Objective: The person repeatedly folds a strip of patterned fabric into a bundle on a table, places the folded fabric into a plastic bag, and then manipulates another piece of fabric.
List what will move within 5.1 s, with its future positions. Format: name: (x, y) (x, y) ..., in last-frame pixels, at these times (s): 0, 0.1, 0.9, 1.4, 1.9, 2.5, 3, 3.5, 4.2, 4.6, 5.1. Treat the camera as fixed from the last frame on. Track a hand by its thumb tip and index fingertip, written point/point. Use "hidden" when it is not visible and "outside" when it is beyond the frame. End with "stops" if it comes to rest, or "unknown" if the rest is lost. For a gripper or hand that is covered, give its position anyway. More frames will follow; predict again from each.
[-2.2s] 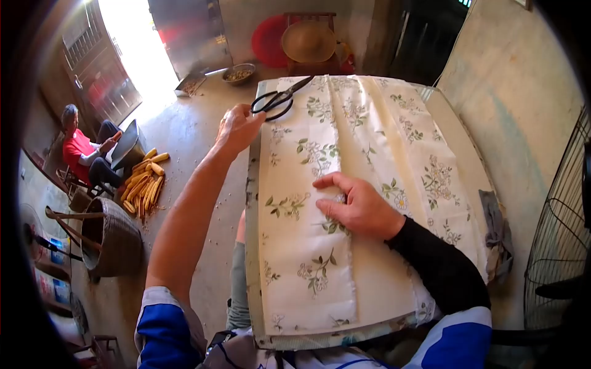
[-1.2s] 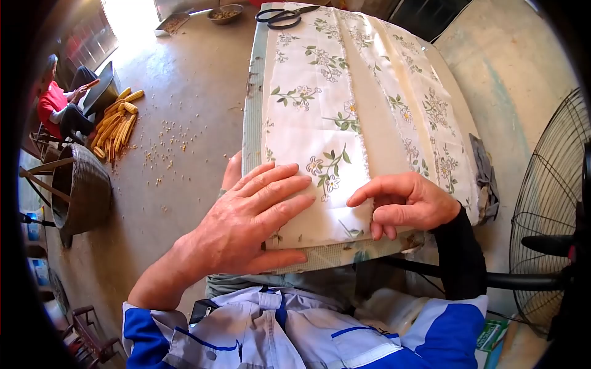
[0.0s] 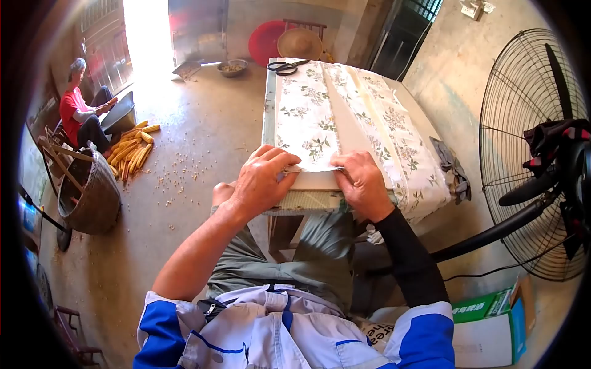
left hand: (292, 172)/(295, 161) (290, 169)/(293, 158) (281, 160)/(276, 139) (321, 188)/(325, 158) (331, 200)/(316, 158) (326, 209)/(318, 161) (302, 202)/(292, 166) (295, 167)/(294, 155) (291, 173)/(292, 168) (290, 161)/(291, 153) (291, 149)/(286, 138)
right hand: (338, 173)/(335, 161) (341, 172)/(338, 160) (338, 161)/(345, 145) (339, 161)/(344, 146) (338, 161)/(344, 146) (303, 207)/(316, 159) (330, 184)/(332, 161) (330, 165)/(331, 161) (341, 174)/(338, 167) (342, 160)/(343, 155) (339, 143)/(342, 137)

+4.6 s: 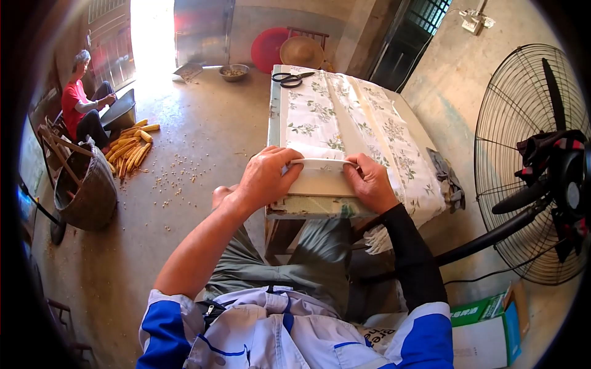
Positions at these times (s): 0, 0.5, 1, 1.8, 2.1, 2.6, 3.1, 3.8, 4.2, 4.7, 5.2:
left hand: (297, 167)/(298, 160) (298, 155)/(293, 145) (295, 154)/(286, 132) (340, 187)/(324, 154) (339, 188)/(322, 156) (339, 197)/(323, 156) (327, 208)/(305, 159) (325, 206)/(305, 161) (356, 174)/(337, 149) (323, 174)/(306, 156) (307, 162)/(306, 153)
right hand: (346, 168)/(347, 164) (343, 152)/(346, 146) (338, 153)/(345, 140) (338, 153)/(346, 140) (341, 154)/(349, 140) (318, 176)/(325, 152) (334, 196)/(340, 163) (325, 179)/(331, 153) (330, 180)/(330, 150) (327, 175)/(330, 152) (333, 163)/(336, 158)

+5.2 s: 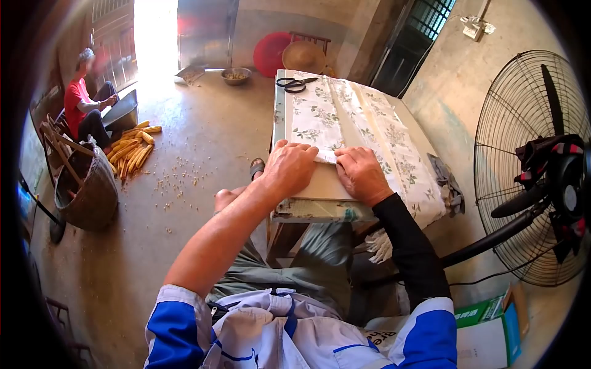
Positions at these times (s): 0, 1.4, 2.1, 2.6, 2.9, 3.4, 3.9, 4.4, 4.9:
left hand: (311, 167)/(310, 158) (298, 162)/(292, 144) (298, 161)/(288, 139) (298, 161)/(288, 142) (298, 160)/(290, 148) (298, 161)/(294, 160) (298, 161)/(293, 159) (299, 160)/(294, 158) (362, 192)/(342, 162)
right hand: (337, 167)/(340, 163) (345, 165)/(352, 152) (342, 161)/(355, 148) (343, 162)/(357, 150) (342, 164)/(356, 152) (253, 351)/(233, 329) (293, 344)/(283, 327) (321, 208)/(336, 167) (333, 202)/(331, 171)

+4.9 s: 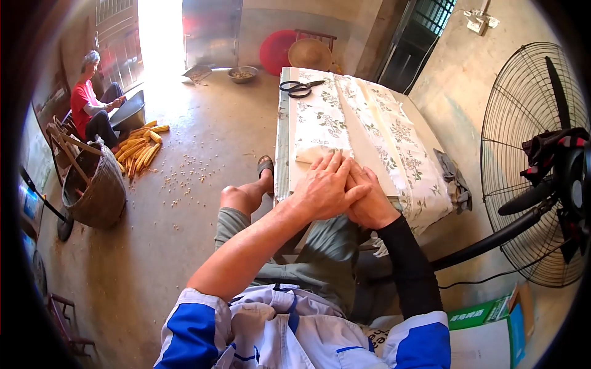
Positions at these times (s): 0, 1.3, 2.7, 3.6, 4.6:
left hand: (365, 187)/(345, 156) (336, 180)/(324, 153) (309, 180)/(309, 153) (299, 152)/(307, 141) (294, 151)/(295, 126)
right hand: (336, 197)/(334, 166) (336, 176)/(345, 153) (351, 175)/(348, 155) (351, 159)/(346, 141) (349, 159)/(357, 137)

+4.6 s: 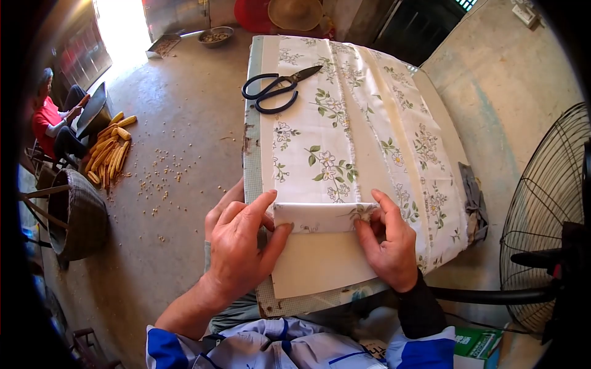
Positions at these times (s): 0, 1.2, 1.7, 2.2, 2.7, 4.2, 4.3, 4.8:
white floral fabric strip: (314, 152) (322, 148) (321, 149) (313, 139) (314, 143) (318, 147) (320, 154) (319, 155)
left hand: (275, 226)/(271, 193) (282, 224)/(277, 221) (282, 229)/(279, 221) (350, 265)/(331, 198) (334, 277)/(314, 208) (305, 238)/(312, 220) (307, 247)/(315, 231) (281, 243)/(286, 225)
right hand: (358, 226)/(373, 192) (272, 284)/(292, 218) (314, 261)/(340, 197) (324, 249)/(339, 196) (320, 256)/(344, 196) (356, 233)/(355, 220) (357, 235)/(354, 222) (362, 232)/(363, 212)

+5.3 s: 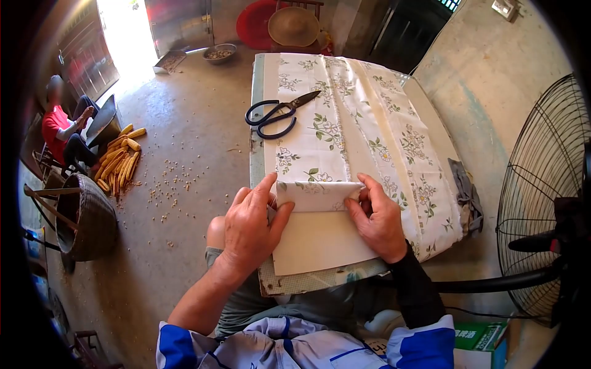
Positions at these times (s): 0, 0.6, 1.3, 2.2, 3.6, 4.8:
left hand: (284, 207)/(275, 175) (286, 204)/(273, 171) (287, 206)/(283, 202) (360, 233)/(355, 183) (292, 188)/(288, 155) (278, 206)/(271, 175)
right hand: (348, 203)/(359, 177) (345, 200)/(361, 177) (300, 230)/(317, 185) (324, 228)/(329, 181) (338, 190)/(341, 168) (340, 188)/(341, 159)

